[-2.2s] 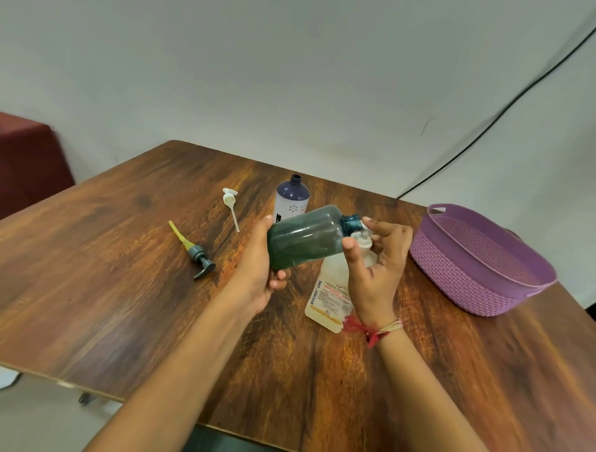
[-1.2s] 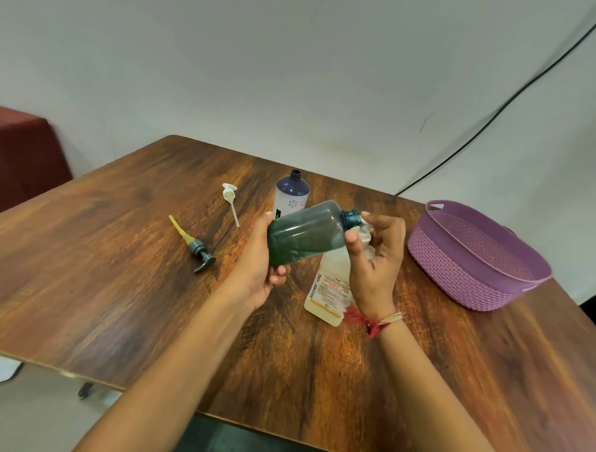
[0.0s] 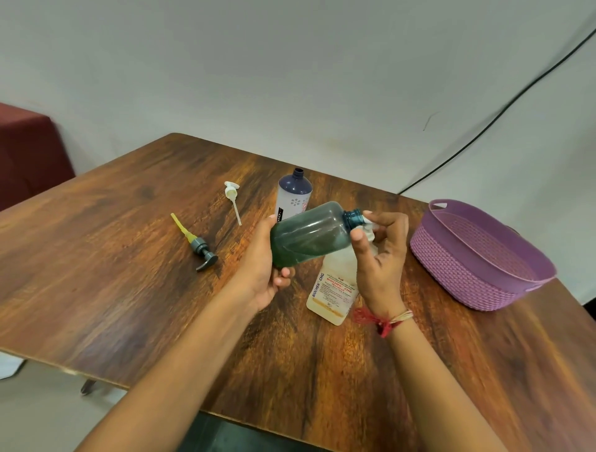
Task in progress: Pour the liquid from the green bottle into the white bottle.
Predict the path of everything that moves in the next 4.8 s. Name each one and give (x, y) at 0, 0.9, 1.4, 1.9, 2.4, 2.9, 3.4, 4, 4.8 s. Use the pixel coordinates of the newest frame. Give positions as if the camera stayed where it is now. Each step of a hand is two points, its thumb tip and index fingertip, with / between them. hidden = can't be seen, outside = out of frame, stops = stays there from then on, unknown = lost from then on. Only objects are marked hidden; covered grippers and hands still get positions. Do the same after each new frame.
green translucent bottle: (311, 234) (312, 235) (309, 238) (340, 277) (392, 293) (371, 294) (342, 287) (330, 283) (328, 270)
white pump bottle with label: (336, 281) (336, 281) (336, 281) (336, 281) (345, 268) (293, 267) (264, 275) (280, 276) (281, 275)
left hand: (276, 218)/(302, 239) (276, 216)/(301, 238) (268, 222)/(300, 238) (302, 281)/(315, 275) (354, 287)/(356, 231) (312, 271)/(278, 227) (237, 208)/(245, 181) (295, 204)/(295, 211) (287, 216)/(300, 196)
right hand: (361, 222)/(366, 215) (363, 227)/(367, 213) (362, 250)/(408, 214) (309, 287)/(374, 249) (370, 308)/(430, 256) (349, 312)/(403, 254) (324, 305)/(369, 245) (310, 300)/(351, 238) (313, 271)/(341, 222)

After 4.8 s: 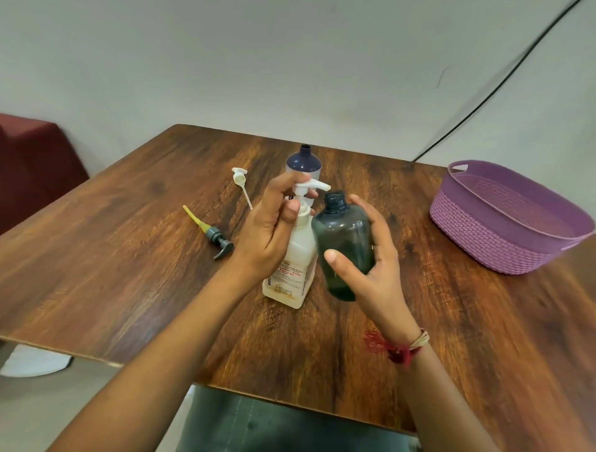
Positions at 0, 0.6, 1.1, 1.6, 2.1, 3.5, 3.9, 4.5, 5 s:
green translucent bottle: (344, 248) (347, 247) (344, 247) (344, 247) (346, 242) (345, 247) (345, 247) (351, 235) (352, 234)
left hand: (295, 196)/(307, 174) (298, 197)/(308, 182) (293, 192)/(306, 180) (293, 190)/(304, 175) (290, 187)/(302, 177) (333, 173)/(325, 198) (332, 176)/(324, 196) (341, 158)/(333, 188) (337, 160)/(328, 188)
right hand: (327, 251)/(352, 196) (332, 250)/(347, 195) (332, 248)/(341, 190) (333, 245)/(338, 191) (343, 238)/(339, 199) (356, 222)/(336, 226) (366, 212)/(347, 245) (381, 199)/(355, 229) (381, 194)/(354, 216)

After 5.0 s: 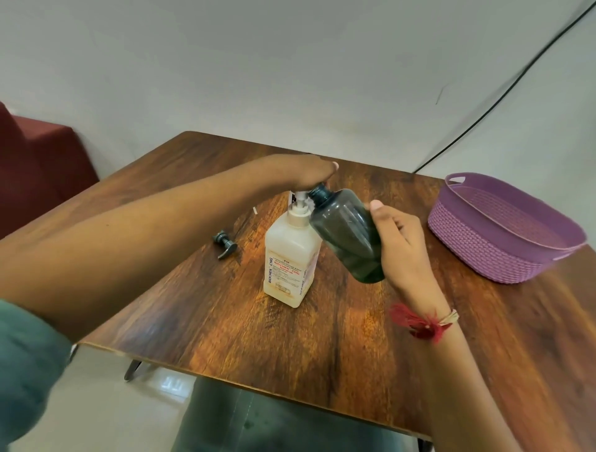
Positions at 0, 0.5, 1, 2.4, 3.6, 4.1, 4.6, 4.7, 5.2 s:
left hand: (335, 166)/(327, 193) (330, 176)/(326, 200) (333, 174)/(329, 198) (326, 175)/(324, 187) (325, 179)/(323, 192) (324, 176)/(323, 189) (325, 175)/(327, 190) (322, 179)/(325, 192) (319, 177)/(319, 188)
right hand: (375, 198)/(349, 217) (372, 205)/(344, 216) (373, 206)/(344, 217) (371, 200)/(344, 218) (368, 202)/(340, 216) (369, 200)/(341, 215) (371, 204)/(344, 219) (368, 207)/(343, 223) (367, 207)/(340, 223)

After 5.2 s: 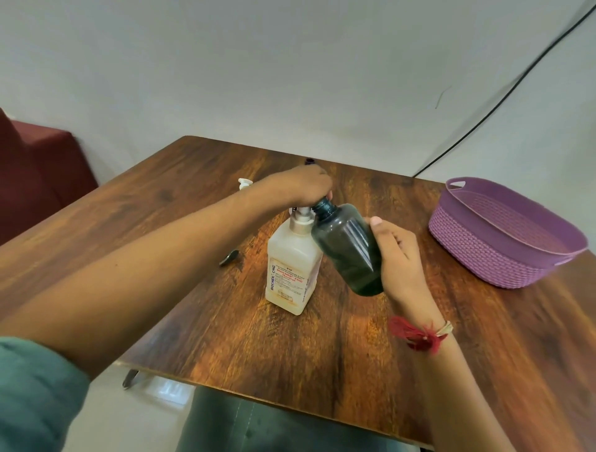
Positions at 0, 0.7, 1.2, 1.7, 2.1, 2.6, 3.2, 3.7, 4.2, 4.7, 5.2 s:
left hand: (325, 183)/(324, 194) (327, 190)/(323, 205) (332, 193)/(327, 206) (332, 193)/(326, 204) (331, 192)/(327, 203) (328, 190)/(324, 204) (328, 194)/(323, 207) (329, 191)/(324, 208) (332, 187)/(328, 199) (328, 191)/(323, 208) (331, 195)/(326, 206)
right hand: (375, 214)/(348, 230) (378, 213)/(350, 227) (378, 215)/(351, 225) (380, 211)/(352, 226) (378, 213)/(351, 227) (376, 211)/(352, 231) (374, 216)/(346, 225) (374, 215)/(348, 229) (376, 209)/(350, 229) (375, 212)/(349, 232) (373, 220)/(351, 242)

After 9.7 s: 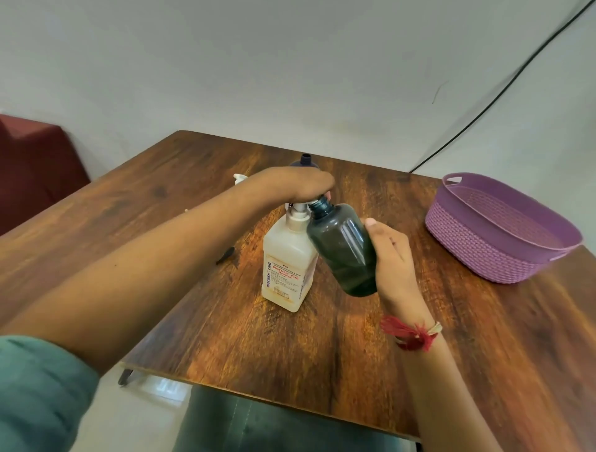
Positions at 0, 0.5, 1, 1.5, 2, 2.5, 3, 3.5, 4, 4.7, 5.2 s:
left hand: (328, 190)/(324, 207) (328, 186)/(324, 201) (324, 183)/(322, 197) (324, 183)/(321, 196) (324, 184)/(319, 199) (327, 180)/(329, 202) (328, 184)/(322, 200) (334, 173)/(330, 195) (329, 174)/(327, 190) (332, 180)/(332, 202) (327, 185)/(326, 199)

